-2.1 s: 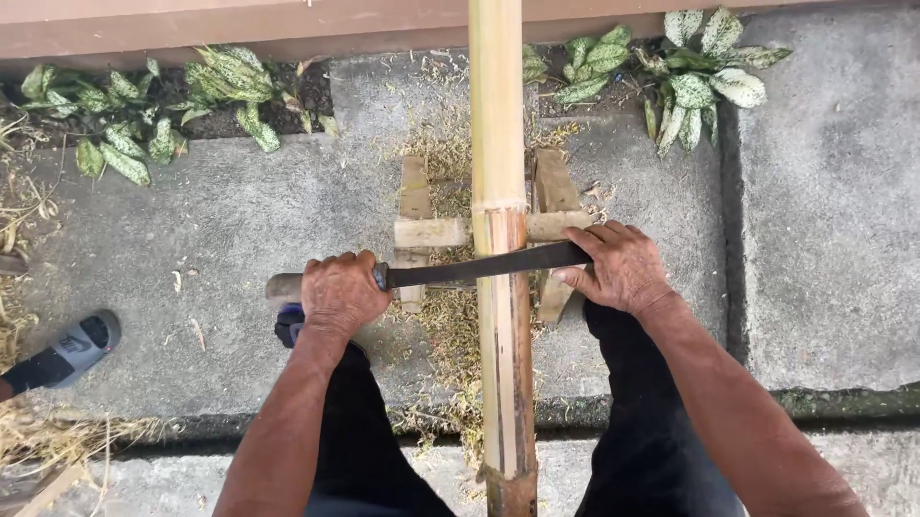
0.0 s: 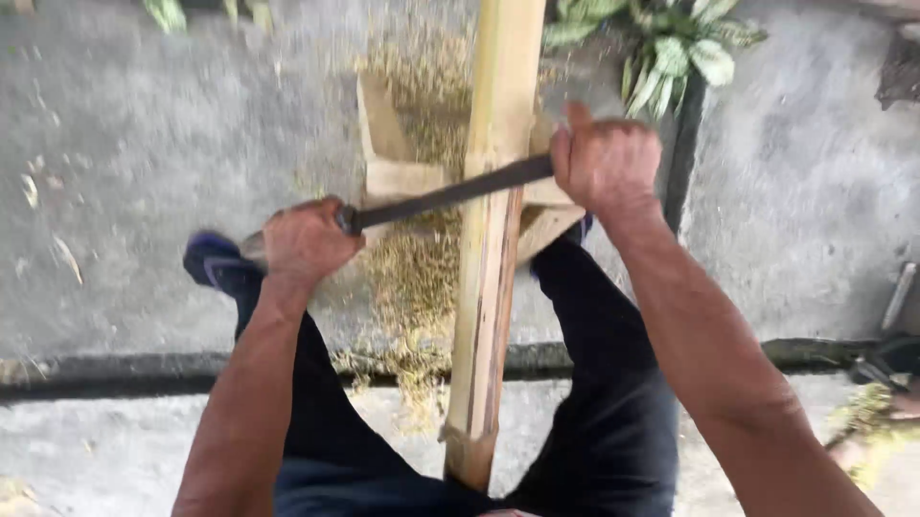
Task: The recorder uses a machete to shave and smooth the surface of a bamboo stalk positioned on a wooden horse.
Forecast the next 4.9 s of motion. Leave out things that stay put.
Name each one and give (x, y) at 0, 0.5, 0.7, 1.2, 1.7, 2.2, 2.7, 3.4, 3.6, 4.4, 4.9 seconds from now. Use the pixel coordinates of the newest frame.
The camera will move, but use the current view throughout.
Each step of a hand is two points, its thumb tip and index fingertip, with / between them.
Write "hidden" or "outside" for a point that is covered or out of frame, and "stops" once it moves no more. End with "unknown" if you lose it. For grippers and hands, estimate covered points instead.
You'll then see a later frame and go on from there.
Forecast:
machete with wooden handle: (417, 205) (409, 231) (409, 265) (411, 196) (422, 172) (416, 152) (410, 151) (410, 233) (386, 246) (294, 310) (292, 291)
left hand: (355, 244)/(341, 241) (356, 253)/(339, 260) (354, 243)/(337, 246) (349, 233)/(328, 215) (349, 194)/(336, 186) (345, 200)/(327, 187) (348, 236)/(332, 229) (347, 277)/(329, 274) (376, 358)/(361, 349) (354, 374)/(351, 379) (359, 353)/(357, 357)
right hand: (562, 142)/(575, 135) (556, 163)/(566, 156) (560, 160)/(572, 158) (570, 148)/(570, 148) (582, 141)/(586, 124) (548, 141)/(569, 138) (544, 178)/(567, 168) (535, 188)/(552, 178) (560, 218)/(599, 163) (522, 346)/(539, 303) (452, 361)/(498, 318)

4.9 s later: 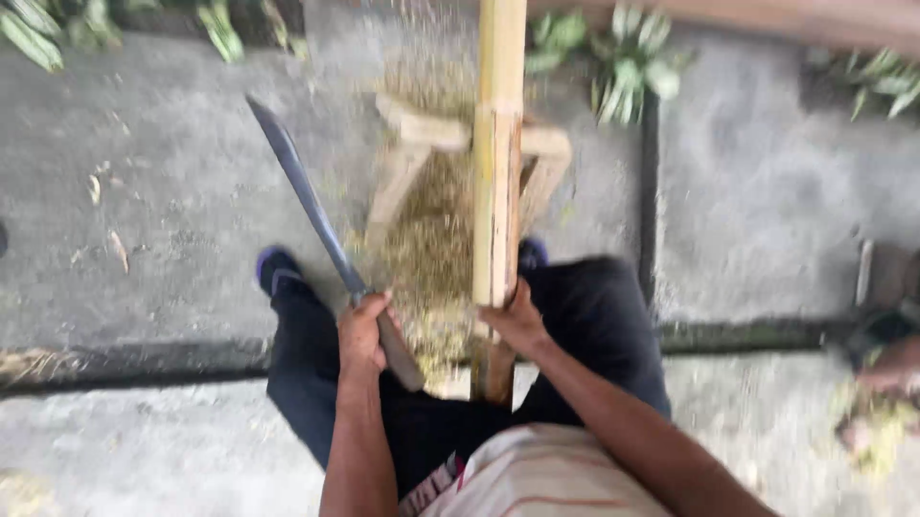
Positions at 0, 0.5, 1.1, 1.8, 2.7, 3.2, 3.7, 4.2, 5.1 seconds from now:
machete with wooden handle: (331, 241) (354, 213) (383, 211) (416, 205) (426, 209) (423, 220) (464, 148) (498, 149) (506, 166)
long bamboo stalk: (497, 180) (500, 189) (501, 190) (501, 149) (493, 155) (501, 164) (494, 175) (514, 214) (516, 216)
left hand: (389, 299)/(386, 305) (401, 282)/(400, 289) (413, 272)/(408, 278) (430, 275)/(409, 271) (453, 263)/(445, 268) (452, 281)/(443, 288) (484, 230)/(451, 240) (529, 168)/(496, 141) (523, 200)/(492, 182)
right hand: (472, 305)/(509, 275) (470, 340)/(496, 309) (485, 343)/(506, 303) (485, 301)/(504, 262) (478, 307)/(501, 269) (484, 317)/(503, 279) (483, 316)/(496, 287) (477, 338)/(496, 302) (484, 361)/(496, 326)

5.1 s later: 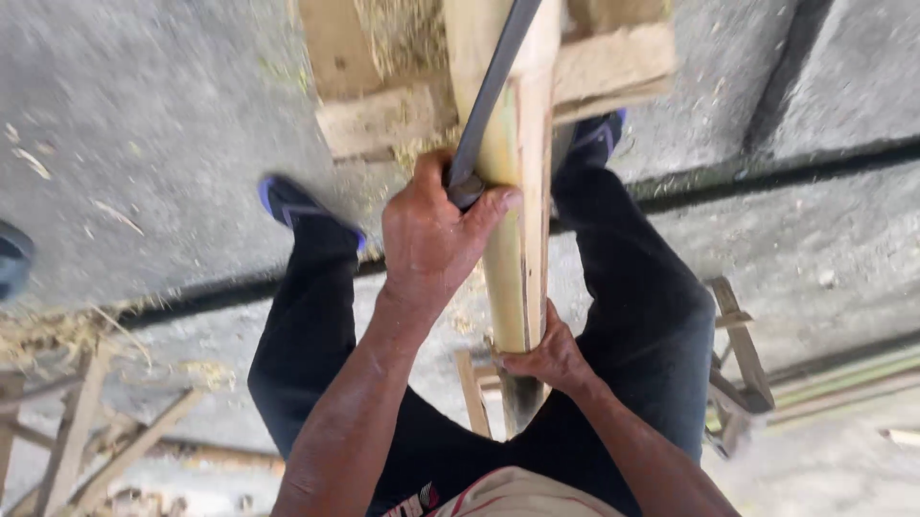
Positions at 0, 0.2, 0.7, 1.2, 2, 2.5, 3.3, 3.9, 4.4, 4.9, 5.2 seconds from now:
machete with wooden handle: (479, 122) (463, 86) (462, 95) (435, 188) (371, 89) (391, 137) (447, 272) (417, 246) (429, 293) (415, 247) (386, 108)
long bamboo stalk: (515, 194) (495, 175) (502, 145) (489, 164) stops
left hand: (515, 192)/(459, 157) (496, 195)/(442, 168) (505, 180)/(459, 166) (441, 241)/(439, 237) (361, 98)/(326, 122) (383, 159)/(349, 166) (435, 286)/(403, 290) (408, 261)/(371, 271) (425, 305)/(386, 312) (408, 253)/(368, 264) (386, 149)/(342, 151)
right hand: (501, 355)/(519, 286) (505, 359)/(522, 293) (506, 324)/(520, 263) (588, 249)/(613, 192) (546, 23)/outside (562, 63)/(604, 8) (567, 236)/(601, 202) (552, 217)/(593, 168) (560, 251)/(593, 210) (554, 190)/(590, 141) (548, 63)/outside

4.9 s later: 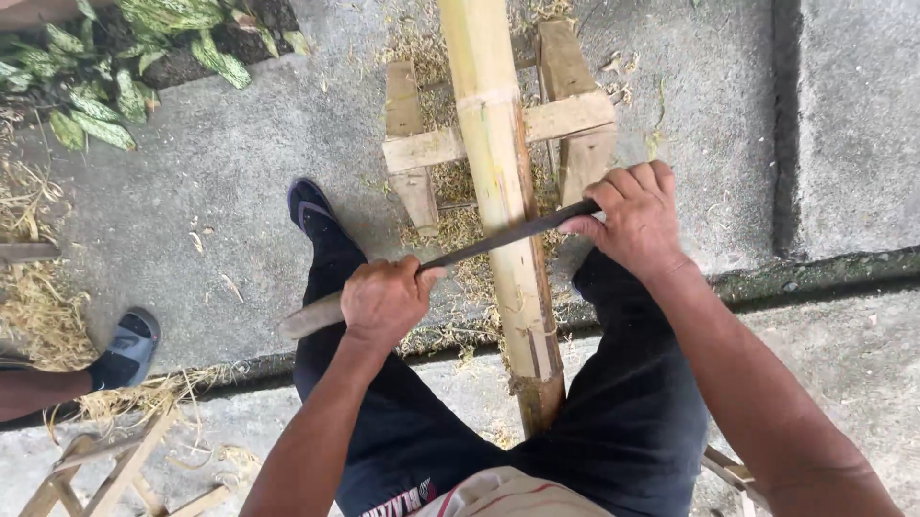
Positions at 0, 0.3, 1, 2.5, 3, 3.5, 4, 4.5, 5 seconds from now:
machete with wooden handle: (446, 260) (436, 152) (441, 230) (462, 297) (466, 340) (458, 317) (457, 317) (466, 362) (457, 345)
left hand: (439, 258)/(407, 273) (432, 174)/(401, 183) (434, 241)/(401, 256) (459, 310)/(427, 307) (464, 335)/(434, 337) (457, 325)/(427, 322) (462, 340)/(432, 346) (468, 374)/(438, 376) (461, 355)/(432, 356)
right hand: (561, 220)/(593, 190) (554, 128)/(590, 89) (559, 200)/(597, 168) (566, 276)/(602, 236) (577, 315)/(612, 280) (572, 303)/(598, 272) (564, 282)/(598, 253) (566, 308)/(596, 273) (563, 317)/(589, 282)

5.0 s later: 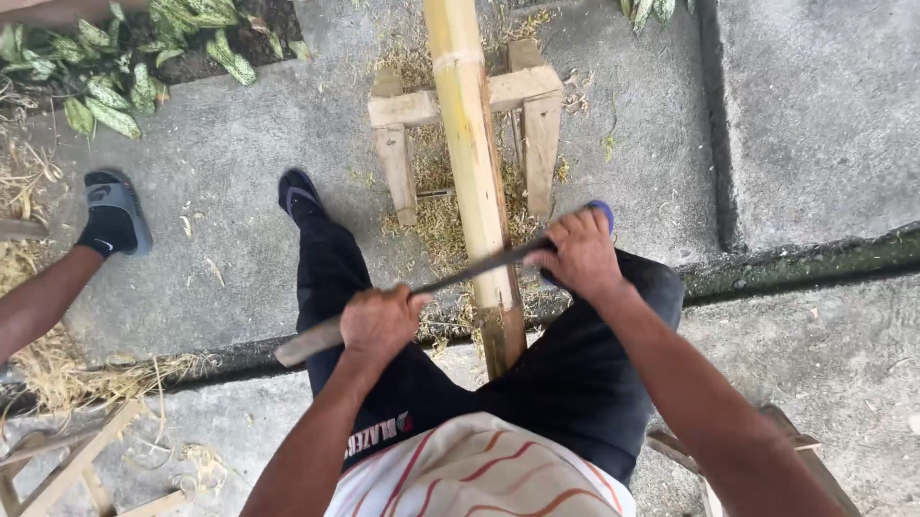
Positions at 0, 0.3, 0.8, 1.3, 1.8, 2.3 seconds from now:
machete with wooden handle: (425, 290) (430, 311) (434, 281) (430, 303) (422, 217) (417, 263)
left hand: (428, 299)/(402, 303) (434, 320)/(406, 332) (435, 294)/(412, 302) (432, 313)/(406, 322) (420, 222)/(392, 230) (410, 277)/(388, 284)
right hand: (525, 265)/(548, 234) (533, 275)/(553, 247) (536, 263)/(556, 238) (535, 271)/(555, 248) (523, 185)/(546, 160) (527, 237)/(550, 216)

